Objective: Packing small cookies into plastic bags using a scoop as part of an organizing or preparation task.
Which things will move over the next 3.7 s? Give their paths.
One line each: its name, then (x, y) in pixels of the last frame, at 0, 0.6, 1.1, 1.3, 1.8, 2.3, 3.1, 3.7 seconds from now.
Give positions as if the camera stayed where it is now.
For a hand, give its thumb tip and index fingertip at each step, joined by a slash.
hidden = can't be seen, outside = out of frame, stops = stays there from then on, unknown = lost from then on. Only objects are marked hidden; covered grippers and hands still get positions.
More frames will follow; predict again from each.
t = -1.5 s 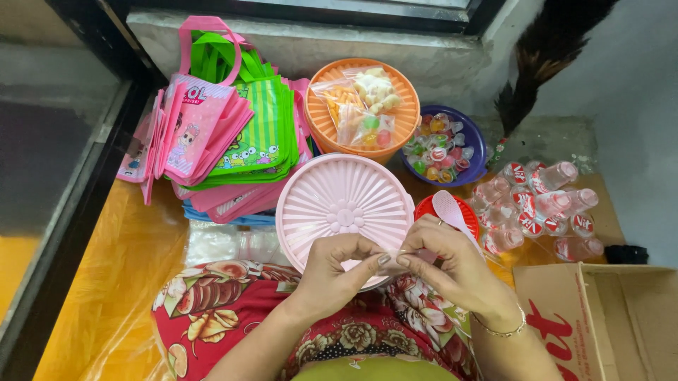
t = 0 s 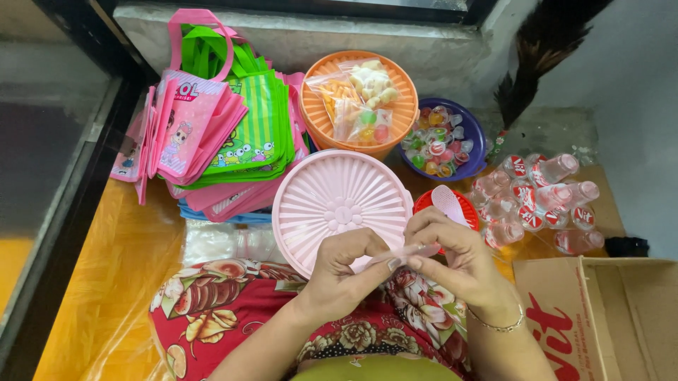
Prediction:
small clear plastic zip bag: (400, 256) (405, 256) (403, 251) (402, 248) (392, 252) (397, 252) (390, 275) (384, 256)
left hand: (395, 260)/(387, 272) (396, 256)/(405, 260) (397, 251)/(396, 256) (397, 251)/(398, 250) (392, 263)/(389, 240) (396, 259)/(391, 245) (393, 277)/(380, 286) (377, 254)/(371, 262)
right hand: (409, 260)/(406, 255) (404, 261)/(408, 258) (397, 254)/(410, 259) (396, 250)/(405, 256) (410, 249)/(415, 261) (423, 246)/(423, 255) (404, 272)/(417, 282) (394, 273)/(381, 256)

